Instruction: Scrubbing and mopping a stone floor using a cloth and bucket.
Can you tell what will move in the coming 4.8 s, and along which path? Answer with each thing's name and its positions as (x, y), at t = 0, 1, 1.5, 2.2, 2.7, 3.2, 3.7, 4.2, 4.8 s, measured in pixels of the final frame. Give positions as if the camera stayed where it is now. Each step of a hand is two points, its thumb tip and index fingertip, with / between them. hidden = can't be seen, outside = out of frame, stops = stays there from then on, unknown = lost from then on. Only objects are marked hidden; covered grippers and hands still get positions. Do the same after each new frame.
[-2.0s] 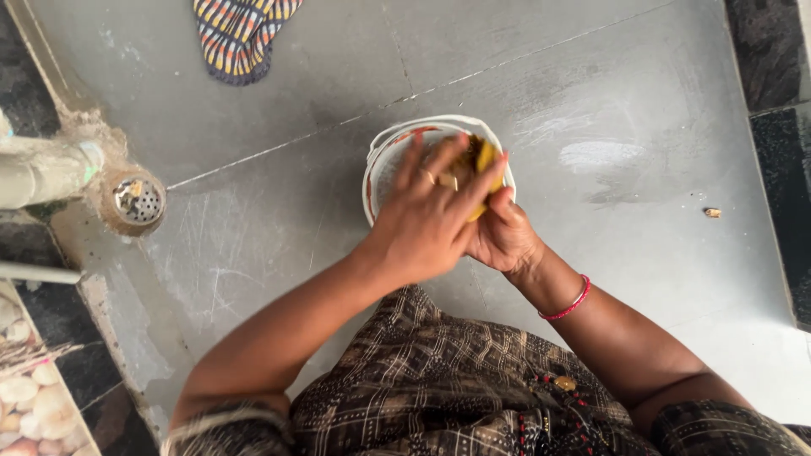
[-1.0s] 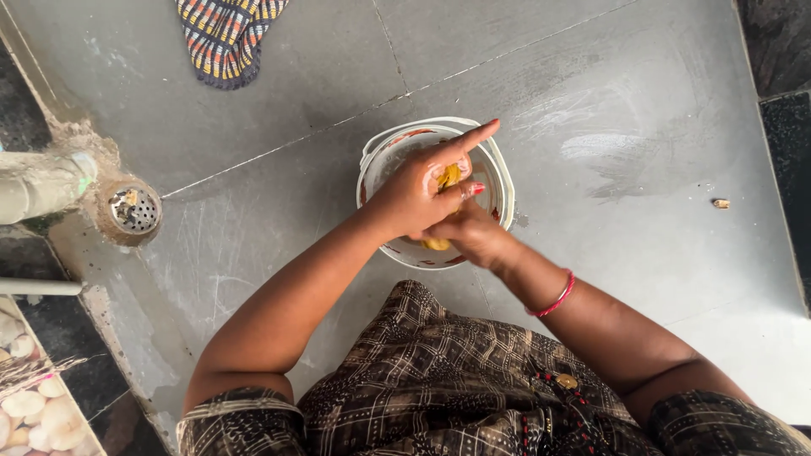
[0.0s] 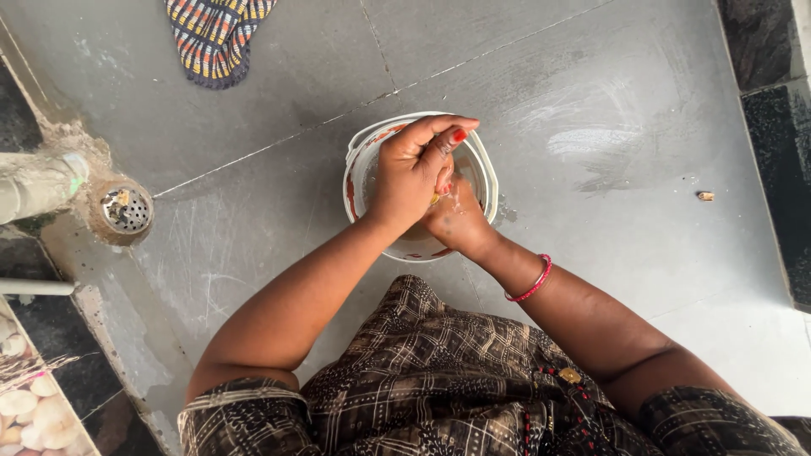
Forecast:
yellow cloth: (438, 196) (542, 135) (549, 157) (480, 147) (465, 155) (529, 133) (544, 137) (502, 69) (490, 157)
small white paint bucket with handle: (421, 186) (421, 186) (379, 189) (321, 212) stops
left hand: (458, 133)/(474, 125) (453, 189)/(465, 157) (419, 156)/(428, 141) (463, 149)/(470, 149) (442, 149)/(447, 101) (497, 212)/(485, 176) (439, 114)/(451, 108) (377, 31)/(379, 42) (434, 196)/(427, 193)
right hand: (415, 199)/(415, 182) (566, 138)/(555, 110) (558, 134)/(553, 129) (546, 127)/(556, 93) (507, 165)/(514, 159) (584, 140)/(565, 82) (661, 171)/(664, 39) (690, 55)/(695, 49) (487, 155)/(506, 131)

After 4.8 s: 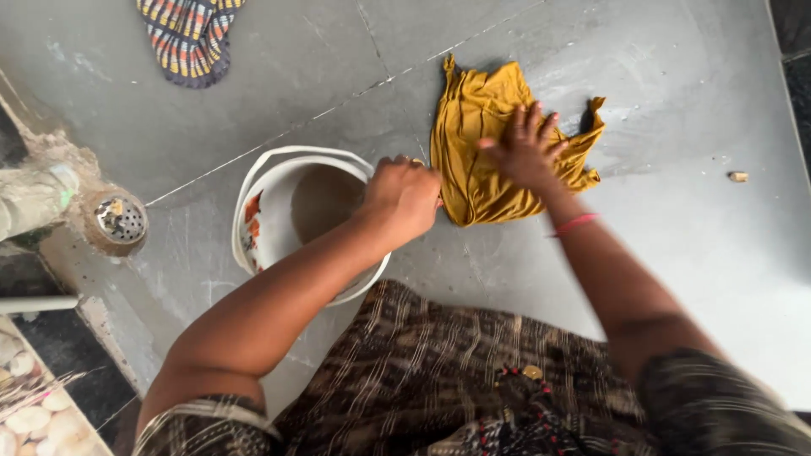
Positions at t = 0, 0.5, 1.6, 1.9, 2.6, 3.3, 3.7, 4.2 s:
yellow cloth: (497, 146) (460, 102) (533, 179) (545, 61) (769, 234) (564, 197) (545, 321) (745, 229)
left hand: (435, 199)/(428, 195) (426, 196)/(426, 194) (502, 143)/(484, 111) (512, 151)/(485, 110) (506, 149)/(489, 114) (498, 149)/(486, 117) (508, 158)/(493, 121) (545, 203)/(542, 165)
right hand: (494, 144)/(513, 115) (404, 135)/(393, 96) (505, 206)/(501, 165) (520, 62)/(535, 11) (758, 231)/(801, 226) (518, 242)/(523, 196) (554, 336)/(549, 304) (724, 224)/(763, 220)

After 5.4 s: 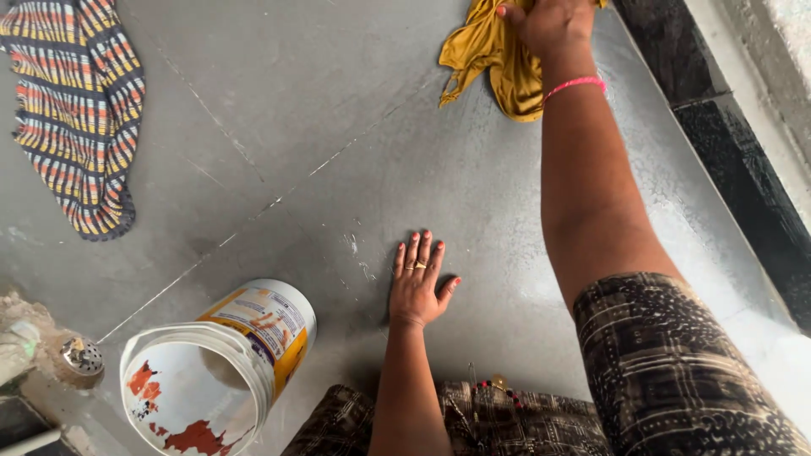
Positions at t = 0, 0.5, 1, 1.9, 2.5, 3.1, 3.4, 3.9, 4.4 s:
yellow cloth: hidden (592, 103) (750, 382) outside (504, 282) (401, 362) (389, 355) (418, 369) (371, 337)
small white paint bucket with handle: (218, 370) (218, 370) (218, 370) (218, 370) (218, 370) (215, 380) (247, 334) (368, 273) (361, 277)
left hand: (457, 279)/(439, 241) (459, 278)/(445, 243) (462, 267)/(449, 237) (518, 325)/(521, 287) (507, 311)/(505, 301) (302, 408)/(278, 373) (318, 372)/(317, 356) (376, 391)/(385, 386) (384, 345)/(370, 306)

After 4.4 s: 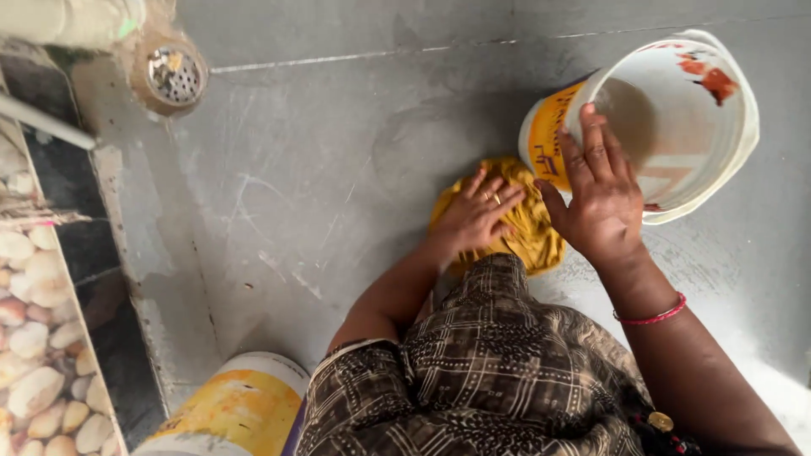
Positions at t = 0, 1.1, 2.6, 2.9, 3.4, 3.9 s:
yellow cloth: (504, 218) (215, 192) (261, 242) (190, 307) (315, 201) (291, 217)
small white paint bucket with handle: (640, 129) (613, 134) (612, 135) (604, 129) (499, 104) (465, 76)
left hand: (514, 230)/(522, 189) (180, 225)/(146, 240) (294, 263)/(248, 256) (222, 277)/(191, 303) (401, 222)/(372, 188) (447, 170)/(424, 152)
right hand: (540, 183)/(567, 127) (574, 172)/(618, 153) (585, 176)/(597, 150) (588, 194)/(576, 165) (526, 190)/(499, 191) (476, 129)/(469, 106)

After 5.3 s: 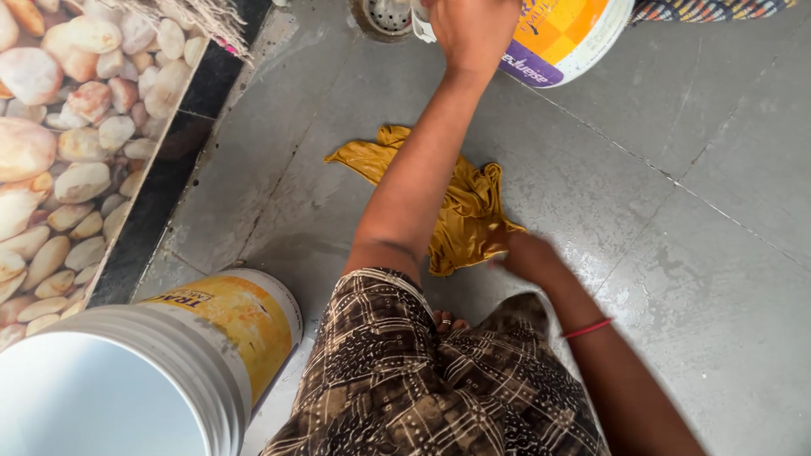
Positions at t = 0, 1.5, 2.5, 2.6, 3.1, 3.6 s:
small white paint bucket with handle: (551, 28) (543, 12) (566, 21) (575, 23) (590, 28) (582, 29)
left hand: outside/(492, 1) outside outside outside/(510, 1) outside/(529, 0) outside/(500, 2)
right hand: (494, 266)/(484, 247) (548, 127)/(573, 22) (579, 89)/(652, 14) (589, 93)/(664, 19) (602, 102)/(681, 29) (602, 117)/(684, 37)

